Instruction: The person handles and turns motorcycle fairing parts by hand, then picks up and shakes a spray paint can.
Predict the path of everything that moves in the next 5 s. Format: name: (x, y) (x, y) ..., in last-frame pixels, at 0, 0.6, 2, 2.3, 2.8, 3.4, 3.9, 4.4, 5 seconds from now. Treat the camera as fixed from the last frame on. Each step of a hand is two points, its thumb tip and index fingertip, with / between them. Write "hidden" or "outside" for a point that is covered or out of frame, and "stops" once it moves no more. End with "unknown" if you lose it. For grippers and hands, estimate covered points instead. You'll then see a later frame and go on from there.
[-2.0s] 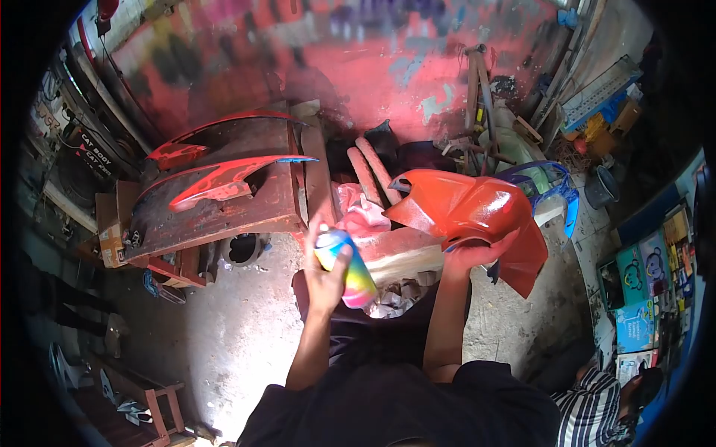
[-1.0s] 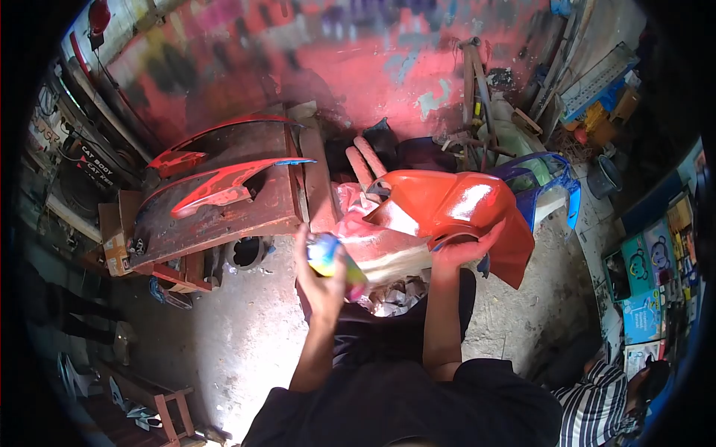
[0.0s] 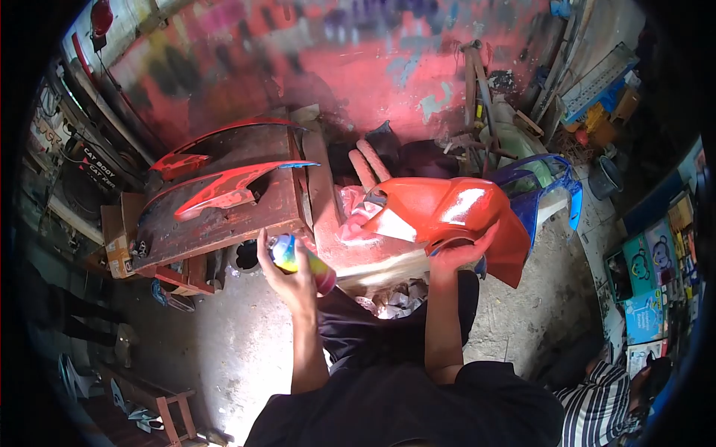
rainbow-colored spray paint can: (303, 264) (321, 273) (322, 255) (351, 264) (347, 267) (363, 268) (363, 269) (356, 265) (336, 262)
red motorcycle headlight cowl fairing: (453, 217) (463, 215) (444, 216) (450, 212) (447, 193) (424, 184) (422, 185) (421, 187) (421, 191)
left hand: (297, 242)/(262, 230) (321, 252)/(292, 236) (324, 232)/(291, 214) (362, 252)/(338, 230) (358, 258)/(334, 240) (377, 262)/(356, 240) (376, 264)/(352, 239) (368, 256)/(341, 233) (344, 252)/(306, 232)
right hand: (498, 228)/(491, 199) (505, 232)/(502, 205) (504, 227)/(492, 200) (500, 223)/(489, 196) (499, 201)/(493, 173) (487, 190)/(477, 164) (483, 187)/(472, 164) (480, 189)/(469, 166) (478, 193)/(462, 170)

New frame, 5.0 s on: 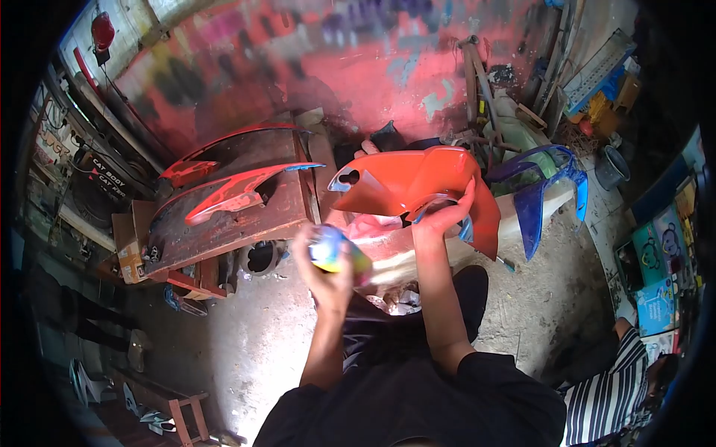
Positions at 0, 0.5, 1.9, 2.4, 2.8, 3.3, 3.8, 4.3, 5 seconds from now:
rainbow-colored spray paint can: (339, 255) (344, 262) (322, 271) (326, 274) (331, 277) (337, 287) (342, 285) (333, 279) (340, 235)
red motorcycle headlight cowl fairing: (421, 184) (417, 192) (437, 209) (443, 208) (447, 199) (438, 184) (443, 205) (438, 210) hidden
left hand: (347, 244)/(309, 227) (355, 256)/(324, 235) (319, 250)/(298, 235) (322, 254)/(303, 242) (327, 258)/(309, 248) (315, 266)/(313, 254) (319, 263)/(340, 258) (302, 260)/(330, 247) (352, 235)/(332, 220)
right hand: (477, 183)/(461, 162) (469, 184)/(450, 157) (473, 158)/(441, 168) (478, 149)/(453, 161) (484, 148)/(455, 152) (497, 211)/(475, 184) (500, 226)/(473, 202) (498, 230)/(469, 212) unknown

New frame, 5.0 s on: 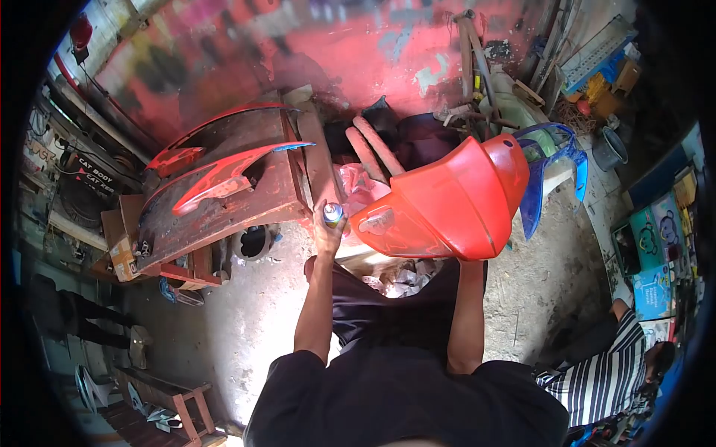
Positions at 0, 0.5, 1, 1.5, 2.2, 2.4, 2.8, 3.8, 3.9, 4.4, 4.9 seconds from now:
rainbow-colored spray paint can: (333, 217) (334, 223) (340, 222) (340, 222) (340, 222) (340, 222) (340, 222) (340, 222) (340, 222) (333, 224) (308, 226)
red motorcycle headlight cowl fairing: hidden hidden hidden hidden (420, 192) (416, 185) (408, 198) (438, 209) (440, 210) (436, 211) (438, 204)
left hand: (346, 216)/(324, 201) (348, 228)/(323, 206) (304, 201)/(289, 189) (404, 132)/(401, 156) (408, 124)/(415, 155) (398, 114)/(407, 148) (400, 130)/(403, 160) (327, 195)/(326, 200) (326, 203)/(326, 206) (347, 227)/(326, 209) (295, 221)/(271, 211)

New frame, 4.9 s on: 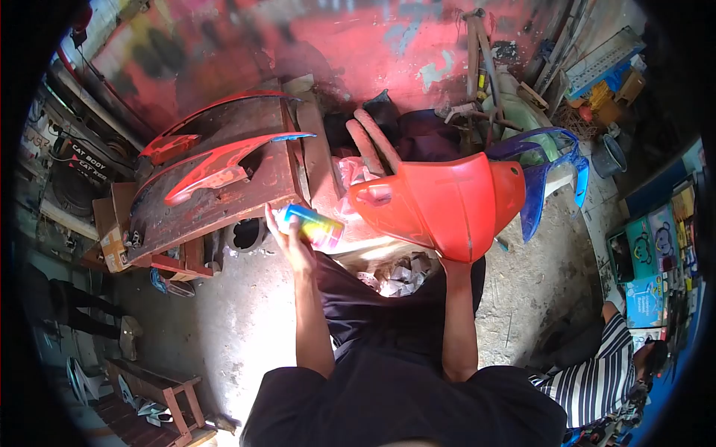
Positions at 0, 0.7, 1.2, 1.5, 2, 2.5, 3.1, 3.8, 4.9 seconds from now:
rainbow-colored spray paint can: (312, 226) (357, 269) (339, 257) (360, 269) (369, 297) (369, 315) (336, 304) (331, 296) (362, 290)
red motorcycle headlight cowl fairing: (442, 205) (450, 197) (453, 193) (451, 192) (456, 190) (451, 190) (446, 191) stops
left hand: (294, 217)/(269, 205) (335, 245)/(344, 226) (330, 240)/(296, 216) (357, 260)/(329, 236) (375, 298)/(354, 270) (385, 325)/(369, 298) (341, 294)/(303, 262) (329, 266)/(302, 249) (366, 254)/(345, 234)
right hand: (468, 229)/(467, 206) (486, 219)/(468, 199) (487, 217)/(471, 196) (488, 214)/(468, 194) (493, 213)/(470, 192) (490, 213)/(467, 194) (486, 212)/(464, 190) (483, 216)/(463, 194) (485, 218)/(466, 194)

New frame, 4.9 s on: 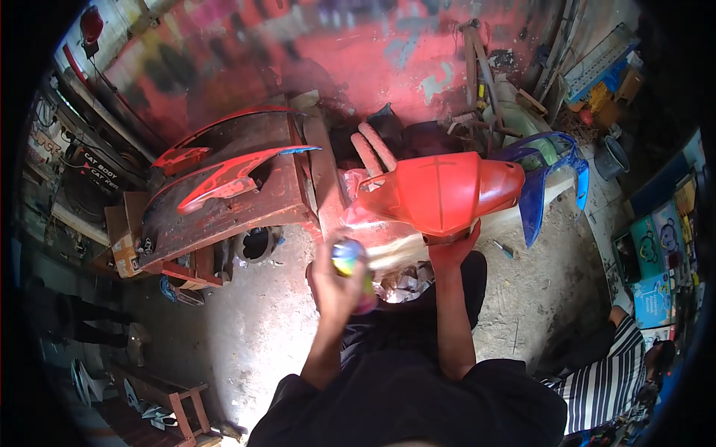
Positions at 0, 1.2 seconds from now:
rainbow-colored spray paint can: (352, 272) (388, 273)
left hand: (365, 254)/(346, 236) (404, 270)/(392, 233)

